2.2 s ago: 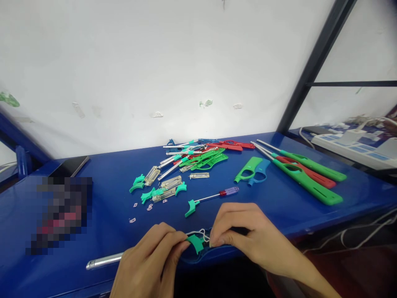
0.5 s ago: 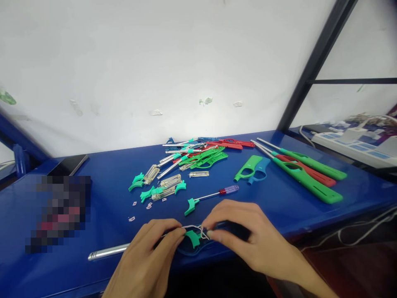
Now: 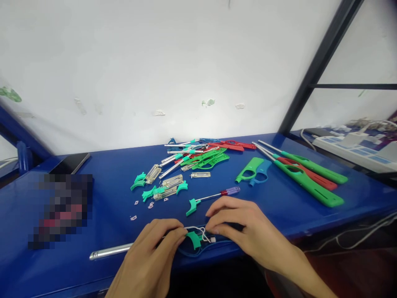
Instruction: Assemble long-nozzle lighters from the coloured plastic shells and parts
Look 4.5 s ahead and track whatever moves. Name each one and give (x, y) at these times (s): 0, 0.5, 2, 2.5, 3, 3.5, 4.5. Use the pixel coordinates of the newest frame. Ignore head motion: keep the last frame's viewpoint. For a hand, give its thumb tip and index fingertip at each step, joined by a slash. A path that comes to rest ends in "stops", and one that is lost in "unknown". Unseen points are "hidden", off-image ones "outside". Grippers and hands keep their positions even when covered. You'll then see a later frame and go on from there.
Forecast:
left hand: (171, 236)/(188, 233) (171, 235)/(189, 234) (174, 234)/(190, 229) (174, 237)/(192, 227) (169, 238)/(193, 229) (166, 241)/(194, 229) (184, 238)/(196, 233)
right hand: (208, 227)/(205, 235) (210, 226)/(207, 234) (219, 230)/(214, 235) (215, 233)/(213, 235) (216, 234)/(212, 236) (215, 240)/(210, 235) (216, 233)/(207, 232)

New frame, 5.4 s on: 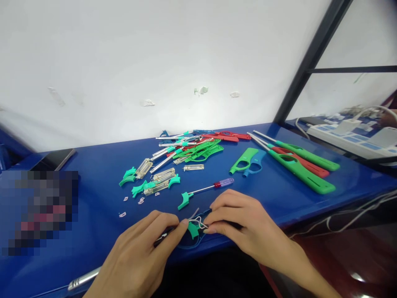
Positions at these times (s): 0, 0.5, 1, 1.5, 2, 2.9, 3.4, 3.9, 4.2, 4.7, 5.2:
blue half-assembled long-nozzle lighter: (189, 228) (190, 229) (190, 229) (191, 229) (191, 230) (197, 228) (196, 230) (197, 232) (196, 233) (195, 232) (193, 231)
left hand: (161, 234)/(189, 226) (163, 229)/(191, 224) (168, 231)/(193, 221) (170, 231)/(193, 221) (174, 243)/(191, 227) (185, 242)/(199, 226) (182, 240)/(198, 226) (179, 240)/(197, 228) (179, 239)/(196, 229) (179, 241)/(197, 227) (177, 249)/(193, 234)
right hand: (206, 229)/(204, 229) (207, 226)/(204, 227) (207, 226)/(205, 227) (208, 226)/(204, 228) (209, 227)/(203, 228) (208, 222)/(205, 229) (209, 224)/(207, 230) (211, 223)/(208, 232) (211, 223)/(214, 238) (207, 224)/(206, 226) (209, 236)/(206, 232)

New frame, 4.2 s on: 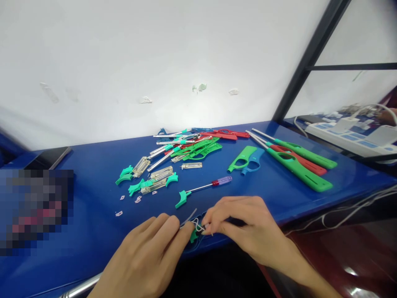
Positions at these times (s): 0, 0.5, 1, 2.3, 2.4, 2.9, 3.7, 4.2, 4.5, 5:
blue half-assembled long-nozzle lighter: (193, 232) (192, 231) (190, 230) (178, 222) (178, 221) (184, 221) (183, 220) (170, 223) stops
left hand: (175, 239)/(193, 227) (175, 241)/(194, 225) (172, 249)/(189, 233) (147, 236)/(158, 232) (146, 237)/(160, 226) (170, 231)/(182, 217) (170, 229)/(182, 214) (153, 206)/(162, 198) (119, 176)/(124, 173) (113, 187)/(118, 182)
right hand: (208, 221)/(211, 237) (204, 223)/(203, 225) (206, 235)/(203, 231) (206, 228)/(193, 208) (206, 229)/(189, 206) (206, 230)/(190, 216) (205, 228)/(193, 218) (212, 215)/(202, 210) (198, 182)/(189, 173) (188, 154)/(182, 155)

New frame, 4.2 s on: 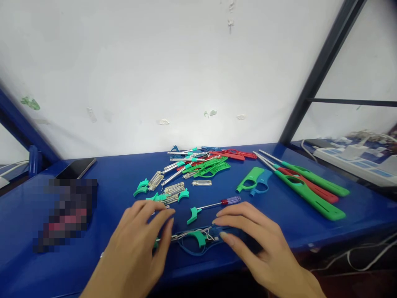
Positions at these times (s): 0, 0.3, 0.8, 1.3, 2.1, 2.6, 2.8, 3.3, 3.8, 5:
clear lighter fuel tank: (202, 183) (202, 183) (202, 183) (201, 183) (202, 185) (192, 188) (192, 191) (188, 191) (188, 193) (188, 197)
small silver valve lever clip: (139, 208) (139, 208) (139, 208) hidden hidden (172, 190) (175, 186) (176, 188) (179, 190) (181, 197)
left hand: (170, 218)/(177, 212) (143, 188)/(144, 185) (134, 197)/(136, 193) (133, 206)/(138, 206) (139, 199)/(137, 211) (171, 191)/(171, 198) (171, 189)/(176, 189) (175, 188)/(176, 192) (177, 190)/(176, 193) (179, 195)/(160, 213)
right hand: (224, 232)/(215, 226) (211, 199)/(202, 190) (201, 172)/(195, 172) (200, 179)/(197, 181) (198, 184)/(198, 184) (190, 192)/(186, 185) (189, 197)/(184, 189) (189, 197)/(181, 188) (189, 197)/(181, 188) (197, 191)/(182, 195)

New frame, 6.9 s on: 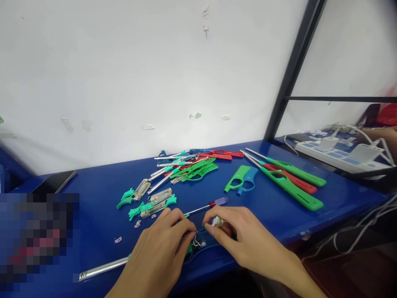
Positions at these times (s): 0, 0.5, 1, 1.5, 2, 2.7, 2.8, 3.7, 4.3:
clear lighter fuel tank: (220, 223) (219, 214) (210, 225) (211, 224) (210, 225) (209, 228) (209, 228) (208, 230) (208, 231)
left hand: (188, 228)/(195, 238) (185, 221)/(191, 225) (187, 227)/(198, 227) (184, 231)/(201, 225) (187, 233)/(198, 223) (188, 232)/(199, 228) (188, 231)/(199, 228) (189, 233)/(200, 231) (190, 231)/(200, 232)
right hand: (208, 225)/(207, 232) (210, 219)/(217, 220) (206, 230)/(198, 225) (205, 229)/(199, 224) (204, 230)/(199, 226) (203, 235)/(197, 228) (203, 235)/(197, 228) (203, 236)/(196, 228) (203, 240)/(196, 229)

